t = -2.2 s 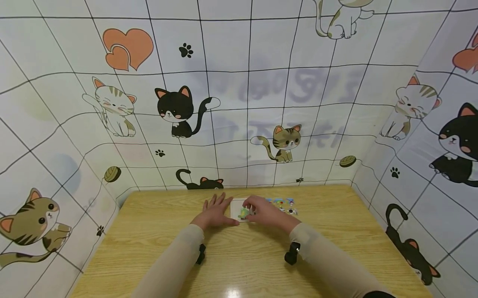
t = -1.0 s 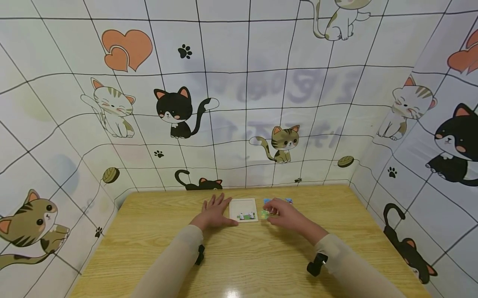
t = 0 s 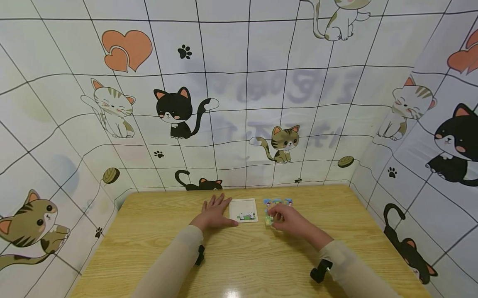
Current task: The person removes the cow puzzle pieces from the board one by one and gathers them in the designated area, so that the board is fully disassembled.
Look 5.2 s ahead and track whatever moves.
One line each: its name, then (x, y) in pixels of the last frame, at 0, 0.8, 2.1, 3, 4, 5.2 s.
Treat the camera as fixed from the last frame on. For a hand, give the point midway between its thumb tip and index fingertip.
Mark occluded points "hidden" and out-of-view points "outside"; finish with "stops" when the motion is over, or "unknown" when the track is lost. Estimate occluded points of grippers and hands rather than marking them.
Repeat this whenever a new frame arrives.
right hand: (273, 220) (274, 223) (273, 222) (247, 216) stops

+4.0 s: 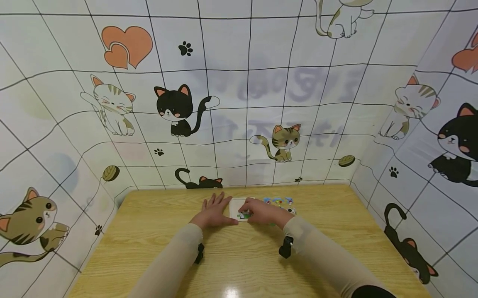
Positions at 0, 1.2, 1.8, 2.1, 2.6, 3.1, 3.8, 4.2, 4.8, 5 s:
green and white edge puzzle piece: (243, 215) (244, 214) (248, 214) (253, 213) (268, 213) (275, 215) (282, 216) (283, 219) stops
right hand: (246, 217) (246, 217) (248, 216) (256, 215) (269, 214) (277, 217) (284, 219) (284, 220) stops

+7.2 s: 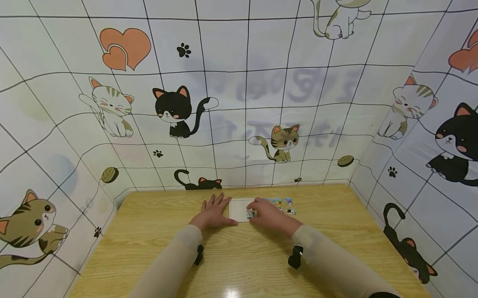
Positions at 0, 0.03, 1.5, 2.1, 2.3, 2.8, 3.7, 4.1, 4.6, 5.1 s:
cow-patterned corner puzzle piece: (250, 214) (250, 214) (251, 214) (254, 213) (256, 211) (266, 211) (283, 213) (291, 215) (294, 218) (293, 219)
right hand: (251, 216) (251, 216) (251, 218) (253, 214) (256, 213) (265, 213) (285, 215) (291, 219) (294, 220) (294, 222)

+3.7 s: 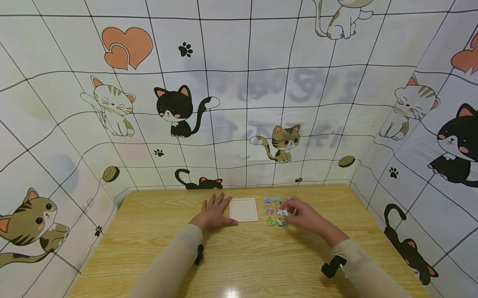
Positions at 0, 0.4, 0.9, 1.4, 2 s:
cow-patterned corner puzzle piece: (284, 213) (291, 216) (295, 218) stops
right hand: (285, 215) (291, 219) (295, 220) stops

